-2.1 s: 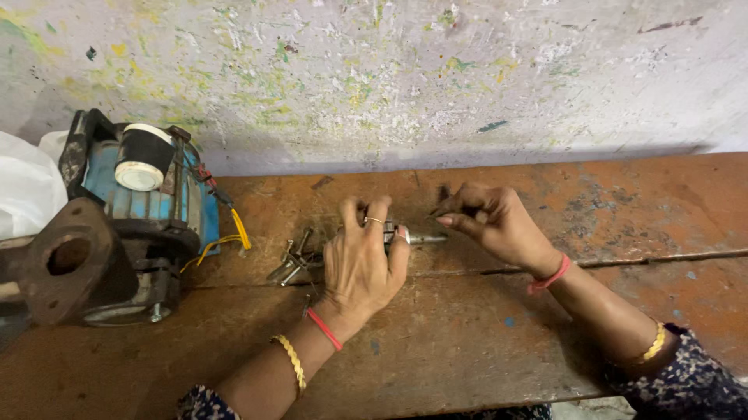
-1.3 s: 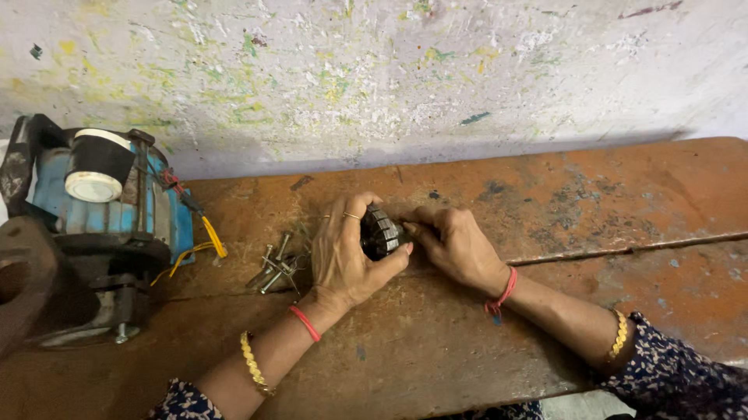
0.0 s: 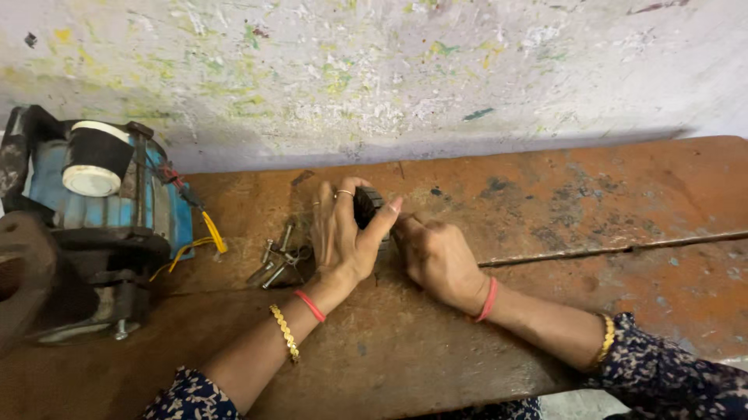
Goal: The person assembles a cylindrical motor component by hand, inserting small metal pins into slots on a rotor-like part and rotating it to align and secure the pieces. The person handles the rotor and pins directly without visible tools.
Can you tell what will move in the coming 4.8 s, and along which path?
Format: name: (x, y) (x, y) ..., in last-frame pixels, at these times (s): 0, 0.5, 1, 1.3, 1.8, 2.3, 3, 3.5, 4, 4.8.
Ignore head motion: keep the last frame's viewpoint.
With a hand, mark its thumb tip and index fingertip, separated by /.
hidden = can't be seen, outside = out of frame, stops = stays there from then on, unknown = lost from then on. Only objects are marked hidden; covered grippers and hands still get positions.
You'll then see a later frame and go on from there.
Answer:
slotted metal rotor with shaft: (370, 211) (369, 215) (368, 212) (375, 218) (401, 251) (400, 245) (405, 240) (405, 243) stops
small dark piece of sandpaper: (399, 229) (414, 226) (401, 227) (416, 225) (438, 221) (446, 188) (428, 206) (428, 212) (429, 191) (417, 204)
left hand: (399, 206)/(366, 192) (395, 202)/(362, 191) (398, 204)/(361, 193) (406, 217)/(366, 189) (435, 281)/(372, 201) (411, 264)/(393, 210) (430, 263)/(392, 210) (430, 267)/(393, 214) stops
right hand: (411, 236)/(402, 224) (419, 231)/(409, 221) (415, 231)/(400, 222) (416, 232)/(400, 218) (437, 203)/(422, 183) (442, 189)/(440, 182) (423, 209)/(423, 200) (419, 210)/(422, 183) (426, 197)/(424, 199) (417, 212)/(420, 205)

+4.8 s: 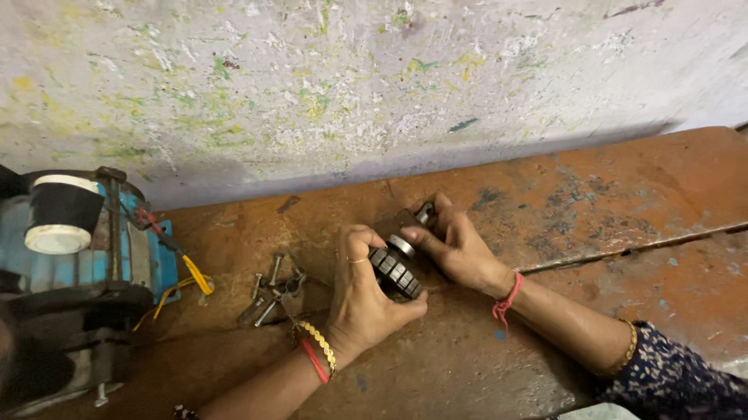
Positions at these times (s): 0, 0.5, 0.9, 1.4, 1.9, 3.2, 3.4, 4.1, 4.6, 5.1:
small dark piece of sandpaper: (408, 223) (409, 221) (407, 219) (420, 205) (431, 184) (406, 237) (402, 237) (406, 235) (394, 229) (424, 209)
left hand: (421, 290)/(378, 241) (422, 288)/(378, 239) (420, 285)/(372, 234) (422, 285)/(371, 231) (437, 287)/(380, 222) (404, 254)/(384, 241) (400, 253)/(378, 242) stops
right hand: (408, 232)/(411, 224) (408, 229)/(412, 216) (409, 233)/(409, 215) (414, 205)/(407, 214) (432, 186)/(427, 188) (417, 247)/(399, 228) (413, 250)/(395, 228) (417, 246)/(402, 225) (411, 245)/(392, 223) (439, 216)/(416, 205)

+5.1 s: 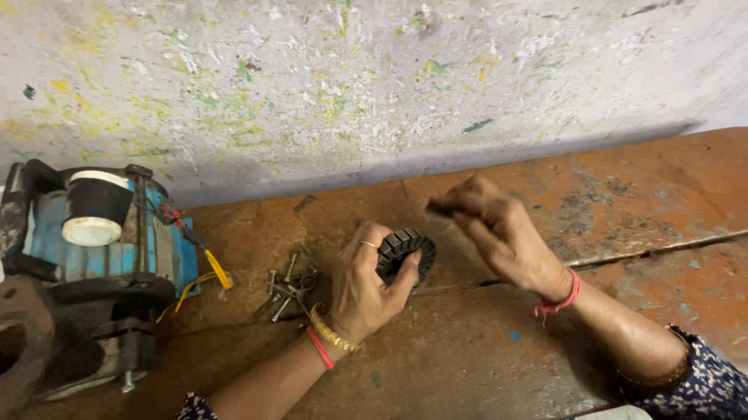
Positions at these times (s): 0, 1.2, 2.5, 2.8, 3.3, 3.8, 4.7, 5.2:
slotted metal rotor with shaft: (404, 257) (400, 252) (407, 272) (391, 275) (384, 270) (387, 265) (388, 270) (390, 264)
small dark piece of sandpaper: (439, 208) (405, 222) (419, 239) (427, 246) (424, 255) (415, 242) (423, 248) (422, 241)
left hand: (414, 254)/(392, 241) (409, 257)/(392, 236) (398, 236)/(390, 231) (407, 224)/(414, 226) (388, 228)/(384, 237) (382, 218)/(376, 229) (386, 230)/(381, 236) (384, 213)/(377, 224)
right hand: (454, 214)/(431, 204) (416, 233)/(406, 213) (430, 255)/(429, 240) (415, 261)/(425, 252) (403, 271)/(435, 270) (401, 251)/(431, 257) (409, 266)/(440, 271) (402, 254)/(423, 255)

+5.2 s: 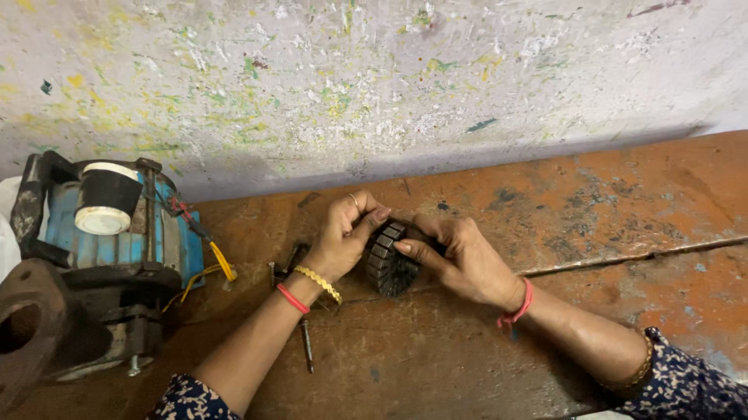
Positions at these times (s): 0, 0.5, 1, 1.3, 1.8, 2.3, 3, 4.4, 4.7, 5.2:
left hand: (386, 209)/(379, 219) (389, 226)/(379, 235) (389, 227)/(380, 235) (387, 211)/(375, 223) (390, 218)/(377, 231) (384, 222)/(379, 230) (385, 209)/(371, 222) (389, 223)/(373, 232) (378, 227)/(391, 225) (369, 275)/(388, 211)
right hand: (402, 249)/(423, 250) (397, 264)/(420, 266) (407, 262)/(442, 258) (405, 243)/(423, 244) (410, 257)/(423, 262) (411, 257)/(434, 262) (404, 241)/(414, 241) (401, 256)/(402, 245) (438, 248)/(457, 260) (451, 245)/(450, 213)

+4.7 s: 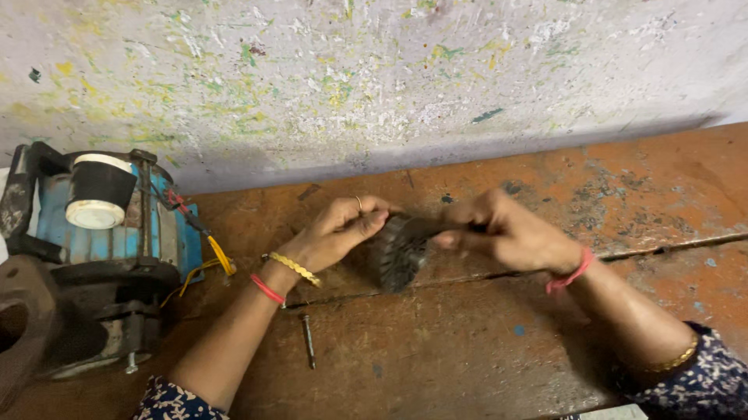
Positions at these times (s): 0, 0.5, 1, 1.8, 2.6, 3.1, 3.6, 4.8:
small dark piece of sandpaper: (432, 226) (440, 232) (438, 237) (415, 239) (424, 264) (413, 236) (421, 264) (413, 233)
left hand: (380, 222)/(393, 219) (371, 271)/(391, 205) (407, 329)/(392, 178) (428, 287)/(402, 196) (422, 284)/(400, 203) (418, 284)/(401, 202) (416, 286)/(400, 204) (414, 278)/(401, 197)
right hand: (442, 243)/(462, 255) (455, 240)/(453, 207) (440, 256)/(434, 238) (415, 251)/(408, 229) (411, 240)/(423, 241) (433, 245)/(416, 226) (412, 241)/(426, 246) (428, 247)/(419, 227)

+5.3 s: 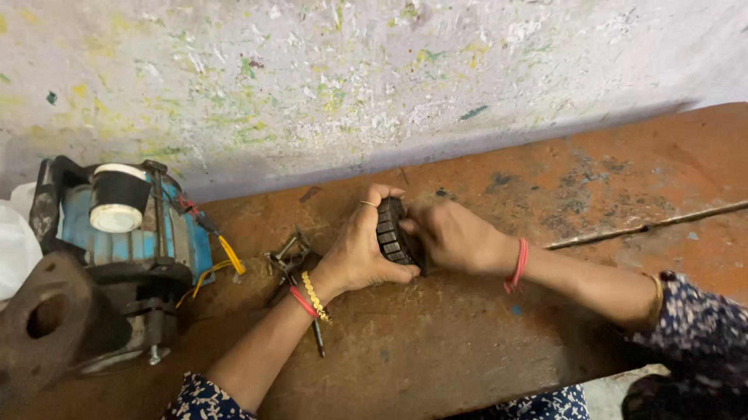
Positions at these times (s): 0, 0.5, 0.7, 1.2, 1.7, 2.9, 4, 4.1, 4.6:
small dark piece of sandpaper: (417, 251) (415, 242) (417, 250) (448, 204) (429, 204) (426, 231) (417, 230) (418, 229) (423, 235)
right hand: (409, 227)/(420, 230) (412, 230)/(420, 221) (408, 227)/(423, 250) (447, 193)/(442, 191) (439, 220)/(434, 196) (440, 230)/(414, 229) (424, 244)/(411, 224) (424, 241)/(415, 222) (412, 251)/(410, 231)

